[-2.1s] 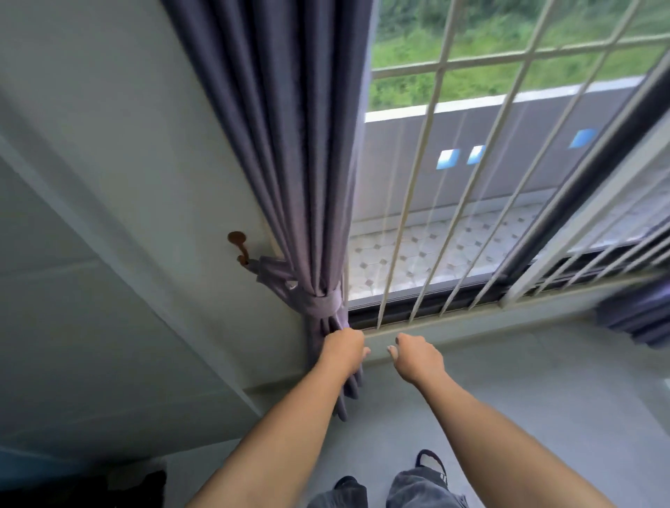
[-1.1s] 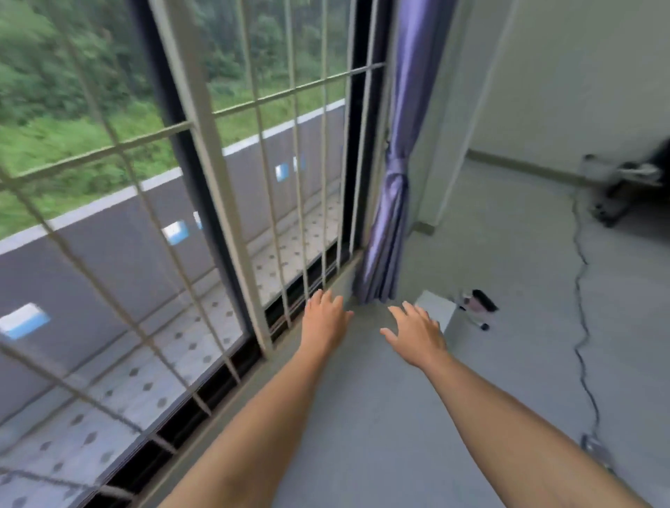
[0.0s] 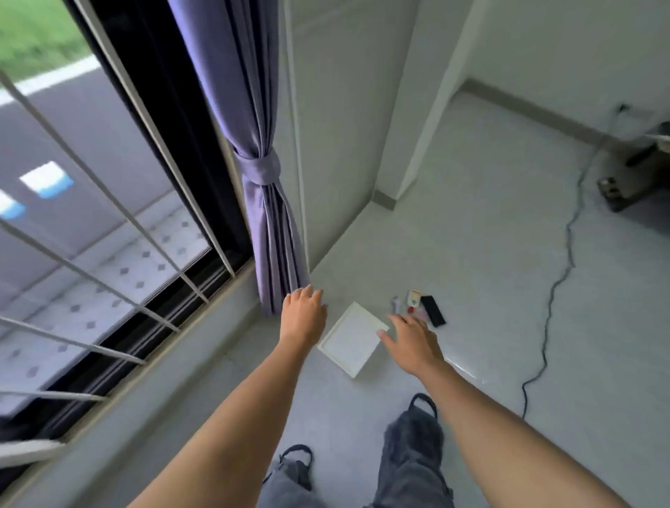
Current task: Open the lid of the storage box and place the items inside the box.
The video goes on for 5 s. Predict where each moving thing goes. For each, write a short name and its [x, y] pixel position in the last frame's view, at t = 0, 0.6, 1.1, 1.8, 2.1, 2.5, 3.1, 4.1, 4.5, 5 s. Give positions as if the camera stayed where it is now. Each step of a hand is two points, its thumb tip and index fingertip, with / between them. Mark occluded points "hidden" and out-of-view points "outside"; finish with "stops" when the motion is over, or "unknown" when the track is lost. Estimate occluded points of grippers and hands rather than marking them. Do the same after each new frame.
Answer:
white plastic box lid: [353, 338] [353, 338] [353, 338] [354, 339] [354, 340] [353, 338] [312, 433] [322, 422] stops
left hand: [321, 304]/[320, 295] [364, 345]/[345, 334] [343, 348]/[328, 339] [331, 354]/[321, 350] [331, 354]/[323, 349] [326, 357]/[317, 350] [300, 461]/[288, 480] [312, 439]/[289, 454] [313, 380]/[295, 378] [379, 307]/[378, 303]
right hand: [381, 329]/[391, 315] [403, 313]/[398, 304] [371, 321]/[369, 307] [373, 317]/[366, 309] [372, 318]/[367, 309] [369, 315]/[364, 306] [314, 402]/[311, 399] [321, 403]/[304, 393] [336, 379]/[319, 370] [406, 300]/[404, 289]

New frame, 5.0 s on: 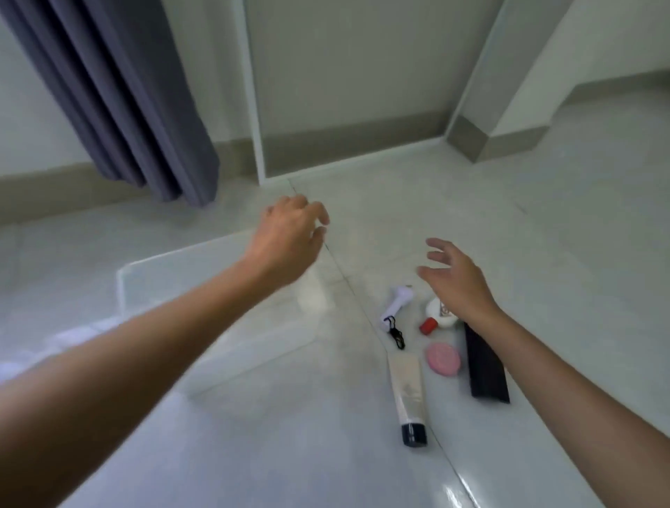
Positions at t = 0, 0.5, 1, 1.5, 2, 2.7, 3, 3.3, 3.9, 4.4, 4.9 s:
lavender handheld device with black strap: [397, 306] [397, 306] [405, 284] [271, 204] [213, 310] [237, 306] [237, 305] [242, 304] [251, 316] stops
white bottle with red cap: [440, 313] [440, 313] [433, 306] [328, 215] [261, 291] [273, 306] [269, 305] [270, 304] [280, 305] stops
cream tube with black cap: [408, 396] [408, 396] [408, 396] [408, 396] [408, 396] [408, 396] [408, 396] [408, 396] [408, 396] [408, 396] [406, 382]
left hand: [322, 226]/[326, 219] [396, 297]/[396, 284] [392, 299]/[389, 292] [262, 223]/[264, 232] [215, 332]/[215, 326] [242, 304]/[229, 311] [246, 322]/[242, 315] [262, 323]/[242, 307] [253, 272]/[239, 269] [427, 326]/[413, 302] [413, 387]/[380, 353]
right hand: [419, 266]/[425, 239] [454, 321]/[438, 287] [432, 324]/[433, 287] [313, 221]/[336, 209] [256, 296]/[271, 290] [247, 301]/[267, 289] [287, 320]/[272, 284] [278, 320]/[272, 293] [352, 231]/[345, 221] [446, 348]/[441, 323] [432, 368]/[429, 334]

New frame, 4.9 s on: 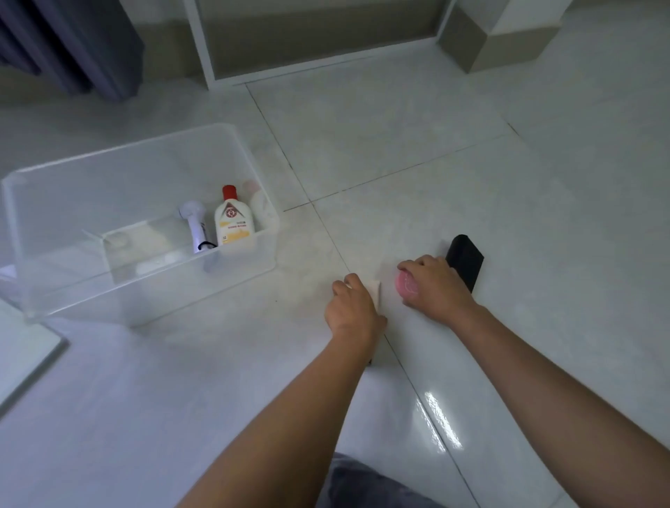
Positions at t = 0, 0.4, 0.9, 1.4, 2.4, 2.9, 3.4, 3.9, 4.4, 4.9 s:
cream tube with black cap: [372, 309] [318, 237] [209, 247] [122, 254] [119, 258] stops
round pink jar: [407, 284] [365, 189] [164, 211] [160, 234] [158, 232] [161, 230] stops
black glasses case: [463, 267] [463, 267] [463, 267] [463, 267] [463, 267] [463, 267] [463, 267] [463, 267] [452, 278] [398, 197]
left hand: [379, 314]/[347, 281] [322, 215]/[313, 225] unknown
right hand: [401, 296]/[401, 262] [346, 202]/[361, 168] [162, 216]/[155, 194] [161, 236]/[153, 215] [163, 239]/[163, 217] [167, 231]/[173, 215] [135, 198]/[132, 177] [385, 181]/[379, 175] [428, 265]/[476, 253] [385, 189]/[415, 167]

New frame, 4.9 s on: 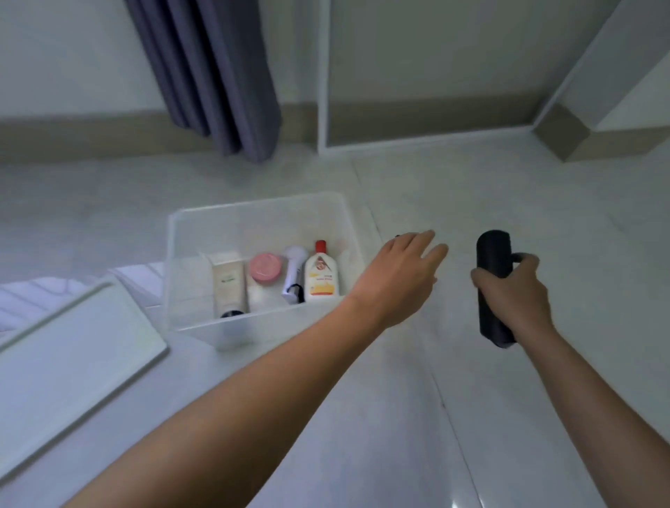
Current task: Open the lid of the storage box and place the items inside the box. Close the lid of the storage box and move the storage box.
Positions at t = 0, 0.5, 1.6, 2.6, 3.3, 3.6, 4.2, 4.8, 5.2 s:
white plastic box lid: [63, 367] [63, 367] [63, 367] [63, 367] outside [66, 189] [286, 253] [267, 256] [262, 255]
black glasses case: [496, 288] [293, 228] [213, 286] [185, 280] [185, 280] [185, 280] hidden hidden hidden
left hand: [431, 271]/[442, 236] [187, 223]/[179, 200] [173, 232]/[173, 216] outside outside outside [178, 277]/[195, 257] [166, 277]/[177, 264] [182, 258]/[182, 246]
right hand: [476, 273]/[509, 256] [275, 206]/[308, 208] [206, 265]/[236, 270] [28, 300]/[63, 269] [52, 309]/[104, 278] [155, 156]/[176, 173] [370, 239]/[374, 242] [356, 240]/[355, 214] [323, 253]/[343, 220]

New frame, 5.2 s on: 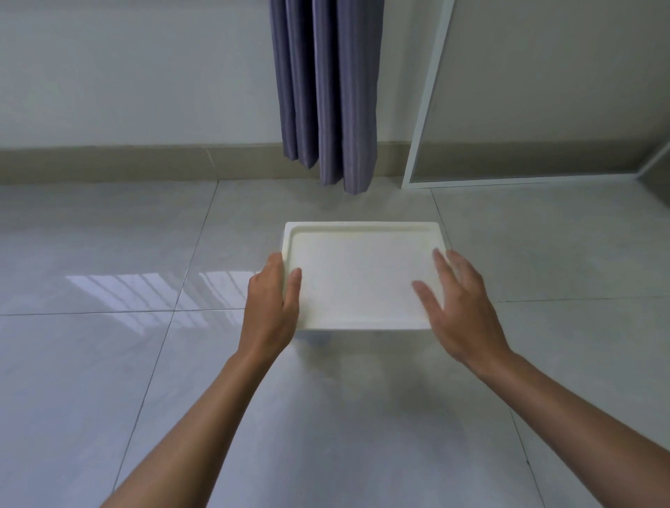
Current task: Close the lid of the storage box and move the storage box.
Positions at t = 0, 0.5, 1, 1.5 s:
white plastic box lid: [364, 275] [372, 268] [378, 210] [366, 168]
clear plastic storage box: [364, 336] [370, 324] [376, 262] [364, 212]
left hand: [296, 269]/[293, 259] [336, 325]/[303, 257] [350, 258]/[319, 209] [343, 210]/[316, 166]
right hand: [420, 280]/[438, 251] [403, 324]/[415, 280] [406, 259]/[417, 222] [393, 213]/[403, 181]

